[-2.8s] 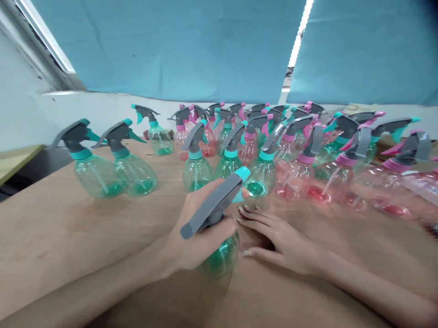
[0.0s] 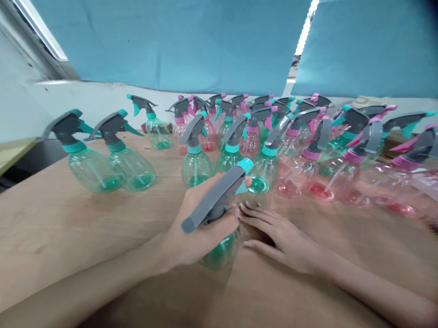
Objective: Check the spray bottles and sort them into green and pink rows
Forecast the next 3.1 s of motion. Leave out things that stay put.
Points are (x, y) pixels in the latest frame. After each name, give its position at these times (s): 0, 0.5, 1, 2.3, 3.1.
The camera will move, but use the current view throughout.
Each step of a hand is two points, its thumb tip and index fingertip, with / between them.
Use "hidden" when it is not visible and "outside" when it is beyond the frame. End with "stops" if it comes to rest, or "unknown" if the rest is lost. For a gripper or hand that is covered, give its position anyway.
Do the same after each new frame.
left hand: (233, 212)/(248, 189) (233, 214)/(247, 192) (233, 216)/(245, 195) (230, 213)/(241, 202) (234, 208)/(228, 206)

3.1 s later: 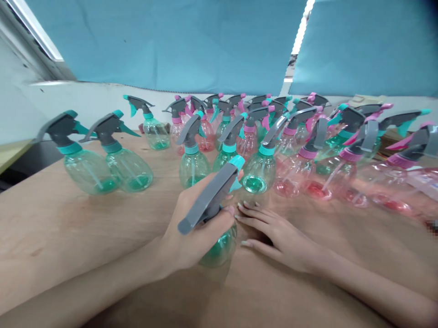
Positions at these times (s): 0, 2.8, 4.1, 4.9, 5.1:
green spray bottle with grey trigger head: (216, 219) hidden (201, 222) (147, 255) (142, 239)
right hand: (246, 246)/(234, 216) (245, 246)/(236, 218) (245, 246)/(234, 218) (185, 294)/(182, 240) (142, 299)/(160, 228)

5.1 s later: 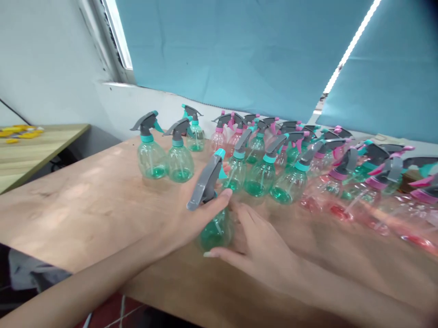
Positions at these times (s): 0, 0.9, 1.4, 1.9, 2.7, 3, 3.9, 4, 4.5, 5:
green spray bottle with grey trigger head: (214, 208) (203, 173) (206, 166) (206, 161) (206, 157) stops
green spray bottle with grey trigger head: (236, 165) (236, 165) (236, 165) (236, 165) (236, 165) (234, 165) (282, 230) (283, 229) (281, 213) (274, 206)
left hand: (229, 190)/(228, 179) (174, 196)/(173, 181) (180, 201)/(183, 187) (189, 206)/(192, 192) (208, 207)/(208, 195) (212, 220)/(210, 204) (314, 217)/(306, 193) (309, 215)/(307, 196) (295, 198)/(302, 185) (290, 197)/(294, 185)
right hand: (209, 253)/(219, 206) (188, 183)/(208, 159) (195, 175)/(215, 159) (195, 170)/(214, 156) (235, 171)/(249, 153) (226, 167)/(242, 150) (266, 269)/(272, 226) (272, 273)/(276, 225) (283, 241)/(276, 218) (284, 240)/(274, 217)

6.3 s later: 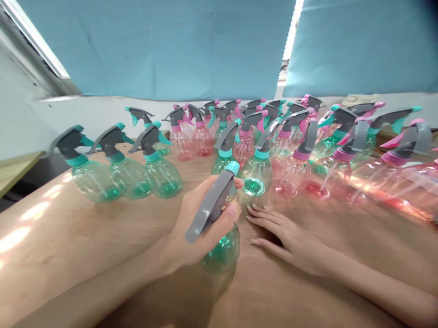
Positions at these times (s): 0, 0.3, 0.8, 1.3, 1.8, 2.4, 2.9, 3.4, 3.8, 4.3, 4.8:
left hand: (232, 206)/(241, 189) (232, 208)/(247, 189) (232, 209)/(241, 191) (233, 212)/(242, 195) (224, 212)/(232, 206) (230, 204)/(235, 183) (234, 208)/(241, 186) (227, 198)/(232, 181) (230, 200)/(235, 181) (229, 204)/(239, 192) (231, 204)/(237, 197)

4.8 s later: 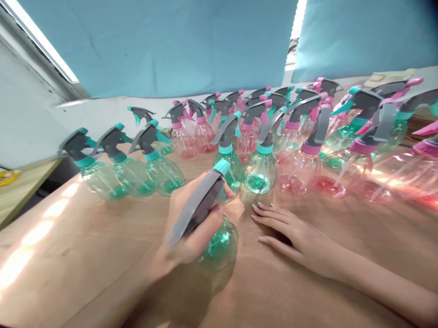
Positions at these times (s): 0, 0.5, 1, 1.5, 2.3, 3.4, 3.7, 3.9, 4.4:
left hand: (225, 205)/(232, 199) (228, 209)/(233, 181) (228, 207)/(235, 177) (228, 210)/(234, 178) (227, 210)/(235, 180) (218, 208)/(226, 191) (224, 208)/(231, 184) stops

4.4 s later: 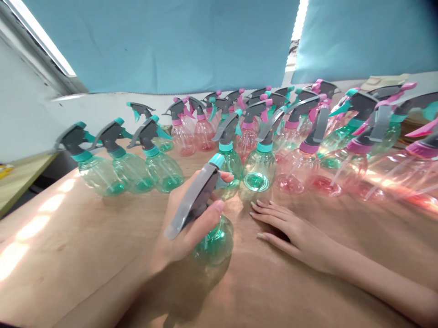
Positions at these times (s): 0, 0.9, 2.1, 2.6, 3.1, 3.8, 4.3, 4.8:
green spray bottle with grey trigger head: (208, 214) (207, 216) (212, 219) (193, 199) (190, 172) (194, 166) (191, 162) (191, 160)
left hand: (226, 203)/(233, 181) (220, 203)/(229, 190) (229, 207)/(230, 182) (186, 226)/(169, 182) (165, 242)/(171, 210) (168, 232)/(176, 211) (171, 230)/(180, 209) (188, 234)/(196, 213)
right hand: (262, 236)/(249, 215) (262, 238)/(249, 216) (224, 267)/(224, 210) (189, 225)/(198, 190) (181, 187)/(196, 161) (187, 177)/(198, 155) (189, 174)/(198, 151) (235, 164)/(240, 158)

